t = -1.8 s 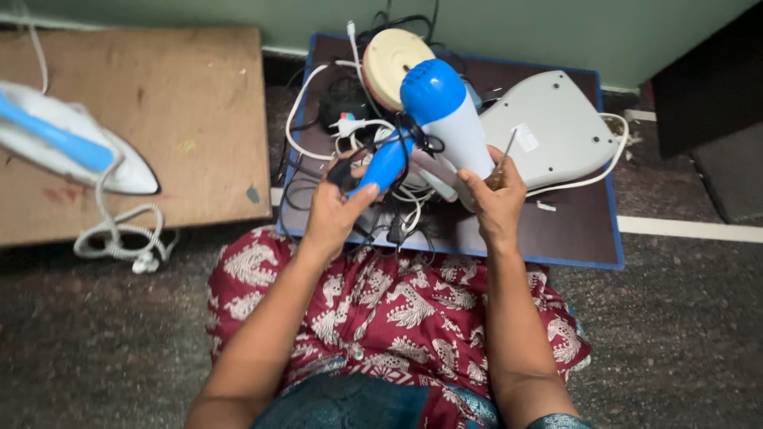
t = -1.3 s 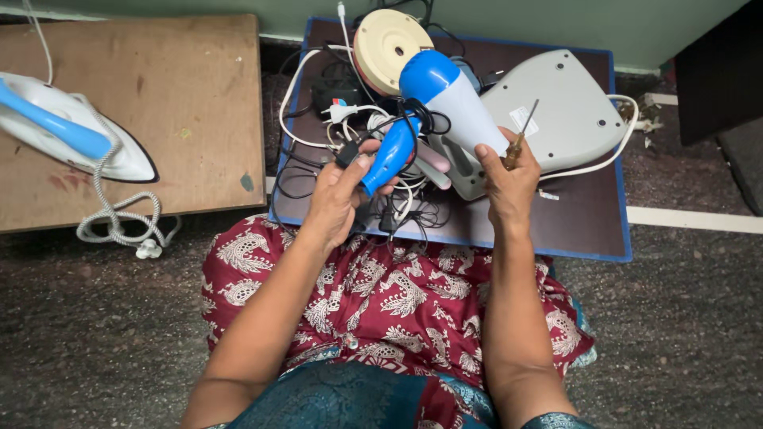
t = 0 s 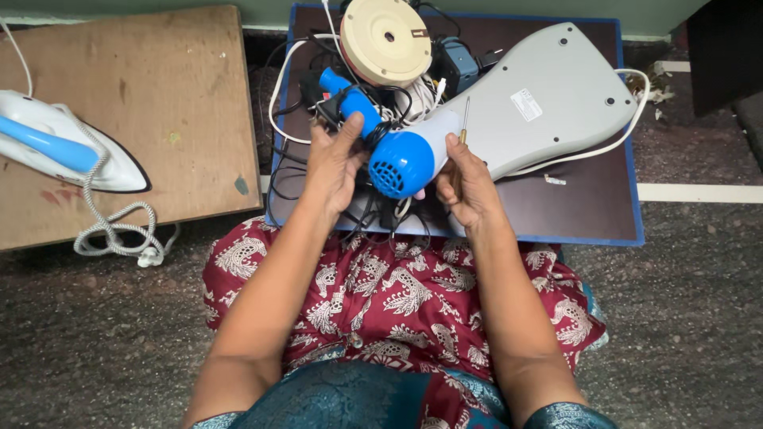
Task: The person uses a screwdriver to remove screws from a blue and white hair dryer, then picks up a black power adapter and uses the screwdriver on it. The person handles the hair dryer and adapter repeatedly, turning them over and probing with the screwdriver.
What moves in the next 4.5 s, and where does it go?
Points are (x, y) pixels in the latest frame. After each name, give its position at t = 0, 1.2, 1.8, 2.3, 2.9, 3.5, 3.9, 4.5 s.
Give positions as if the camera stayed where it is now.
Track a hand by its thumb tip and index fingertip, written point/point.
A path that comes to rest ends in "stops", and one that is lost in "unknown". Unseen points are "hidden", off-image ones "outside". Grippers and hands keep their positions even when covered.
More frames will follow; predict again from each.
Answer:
blue and white hair dryer: (403, 150) (374, 149) (350, 149) (357, 134) (378, 157) (375, 130) (375, 142) (389, 189)
amber-handled screwdriver: (463, 135) (431, 172) (422, 169) (417, 168) (411, 168) (415, 170) (477, 147) (443, 178)
left hand: (358, 114)/(339, 98) (354, 122)/(391, 129) (341, 114)/(387, 127) (356, 118)/(342, 97) (385, 148)/(380, 98) (406, 155)/(397, 136) (385, 186)/(382, 125) (377, 229)/(388, 185)
right hand: (455, 137)/(440, 153) (397, 182)/(420, 140) (394, 192)/(406, 136) (418, 165)/(400, 151) (398, 182)/(389, 175) (383, 184)/(410, 146) (461, 160)/(460, 145) (412, 217)/(430, 161)

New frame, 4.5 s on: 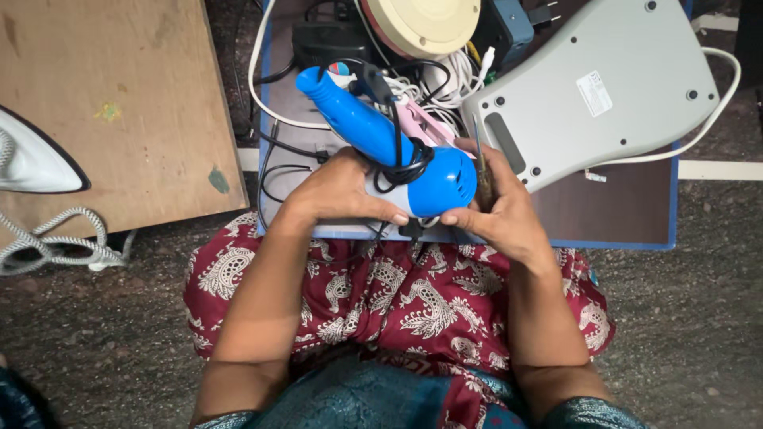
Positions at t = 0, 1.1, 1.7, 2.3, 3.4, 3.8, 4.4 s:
blue and white hair dryer: (411, 176) (433, 130) (351, 140) (359, 148) (373, 151) (371, 149) (364, 141)
amber-handled screwdriver: (482, 170) (507, 134) (558, 128) (503, 142) (491, 142) (484, 151) (476, 141)
left hand: (396, 225)/(405, 165) (388, 138)/(374, 98) (331, 119)/(345, 102) (346, 128)/(357, 110) (389, 181)/(362, 122) (384, 176)/(360, 121) (374, 170)/(351, 114)
right hand: (444, 219)/(463, 144) (488, 160)/(485, 130) (544, 153)/(570, 117) (513, 172)/(518, 138) (498, 162)/(513, 153) (486, 169)/(505, 153) (489, 155)/(495, 155)

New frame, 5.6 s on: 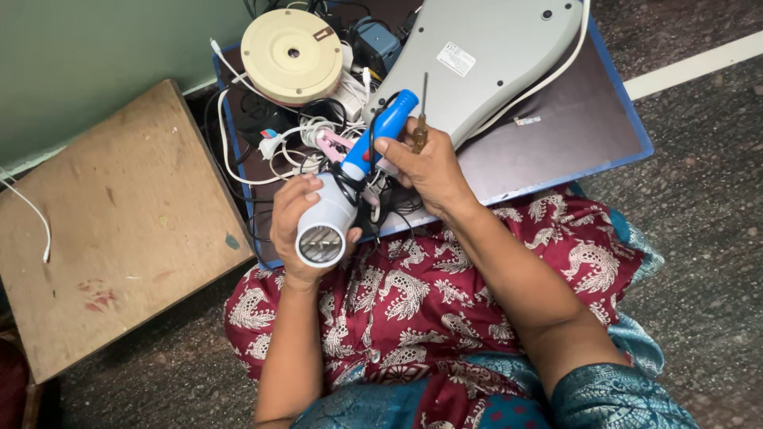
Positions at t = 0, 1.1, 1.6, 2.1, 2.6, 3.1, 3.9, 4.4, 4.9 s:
blue and white hair dryer: (336, 200) (340, 209) (337, 208) (337, 205) (343, 206) (345, 204) (290, 177) (290, 181) (301, 183)
amber-handled screwdriver: (421, 125) (409, 130) (411, 124) (396, 131) (410, 122) (403, 129) (430, 130) (395, 129) (407, 140)
left hand: (364, 225)/(315, 196) (375, 232)/(328, 204) (371, 231)/(325, 203) (371, 227)/(324, 200) (375, 228)/(332, 202) (378, 224)/(332, 197) (250, 171)/(262, 142) (266, 179)/(277, 148) (310, 200)/(280, 163)
right hand: (380, 142)/(382, 140) (364, 161)/(375, 131) (376, 146)/(377, 135) (365, 155)/(372, 126) (379, 146)/(381, 129) (374, 155)/(380, 134) (421, 157)/(423, 106) (415, 149)/(402, 118) (414, 148)/(430, 137)

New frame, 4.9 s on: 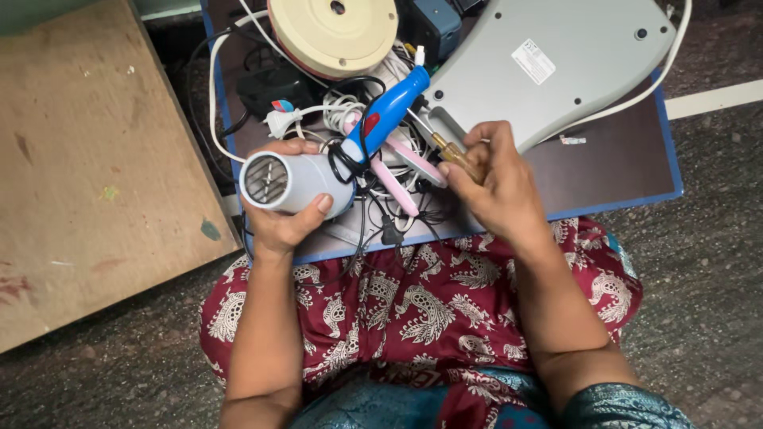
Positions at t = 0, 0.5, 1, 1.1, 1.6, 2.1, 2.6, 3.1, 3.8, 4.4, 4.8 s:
blue and white hair dryer: (317, 176) (317, 179) (321, 181) (322, 179) (316, 174) (375, 211) (400, 241) (399, 242) (397, 235) (410, 238) (406, 243)
amber-handled screwdriver: (444, 144) (447, 142) (449, 141) (451, 140) (451, 140) (454, 148) (477, 133) (483, 143) (477, 137) (469, 150) (485, 139)
left hand: (326, 199)/(293, 148) (327, 187)/(303, 146) (330, 192)/(302, 143) (331, 194)/(305, 145) (318, 187)/(287, 137) (392, 246)/(354, 207) (423, 283)/(398, 257) (424, 276)/(400, 253) (418, 274)/(385, 244) (421, 275)/(401, 252) (427, 276)/(402, 255)
right hand: (453, 157)/(467, 145) (454, 155)/(476, 148) (457, 153)/(466, 148) (458, 149)/(464, 145) (451, 159)/(467, 143) (448, 160)/(454, 137) (448, 154)/(445, 147) (433, 180)/(449, 139) (449, 154)/(448, 153) (429, 175)/(439, 152) (446, 167)/(451, 148)

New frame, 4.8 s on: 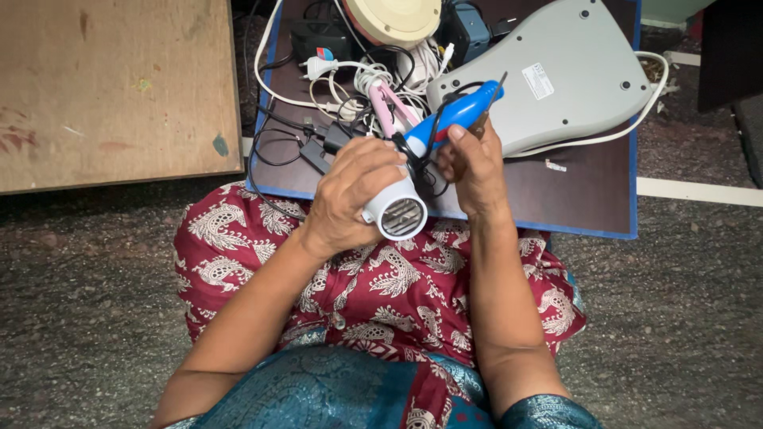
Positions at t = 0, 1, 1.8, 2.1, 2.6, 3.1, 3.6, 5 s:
blue and white hair dryer: (398, 181) (363, 147) (324, 112) (319, 112) (327, 116) (337, 114) (337, 118) (337, 123)
amber-handled screwdriver: (484, 117) (471, 111) (450, 120) (448, 122) (447, 135) stops
left hand: (408, 211)/(400, 170) (381, 175)/(356, 123) (297, 76)/(316, 59) (300, 86)/(315, 62) (331, 131)/(316, 83) (349, 142)/(322, 85) (344, 142)/(317, 87) (347, 142)/(320, 91)
right hand: (448, 130)/(455, 121) (451, 129)/(458, 97) (457, 139)/(462, 110) (455, 139)/(460, 112) (451, 141)/(460, 139) (445, 140)/(463, 131) (443, 144)/(466, 135) (447, 139)/(461, 129)

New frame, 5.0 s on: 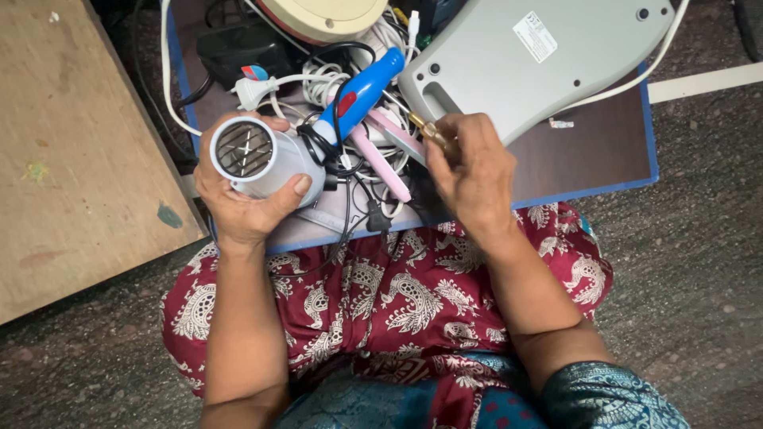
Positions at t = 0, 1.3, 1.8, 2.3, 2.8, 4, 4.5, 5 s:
blue and white hair dryer: (286, 157) (276, 154) (281, 151) (278, 152) (281, 152) (275, 133) (270, 137) (233, 135)
amber-handled screwdriver: (423, 126) (420, 118) (419, 117) (422, 122) (424, 125) (386, 169) (362, 188) (448, 157)
left hand: (306, 177)/(249, 123) (295, 169)/(245, 114) (300, 167)/(245, 112) (300, 167)/(256, 120) (301, 169)/(261, 124) (190, 135)/(251, 101) (184, 134)/(246, 95) (147, 145)/(185, 92)
right hand: (426, 137)/(441, 122) (436, 134)/(451, 121) (436, 129)/(449, 125) (438, 126)/(445, 123) (436, 135)/(449, 113) (392, 194)/(385, 153) (387, 208)/(369, 180) (442, 167)/(435, 152)

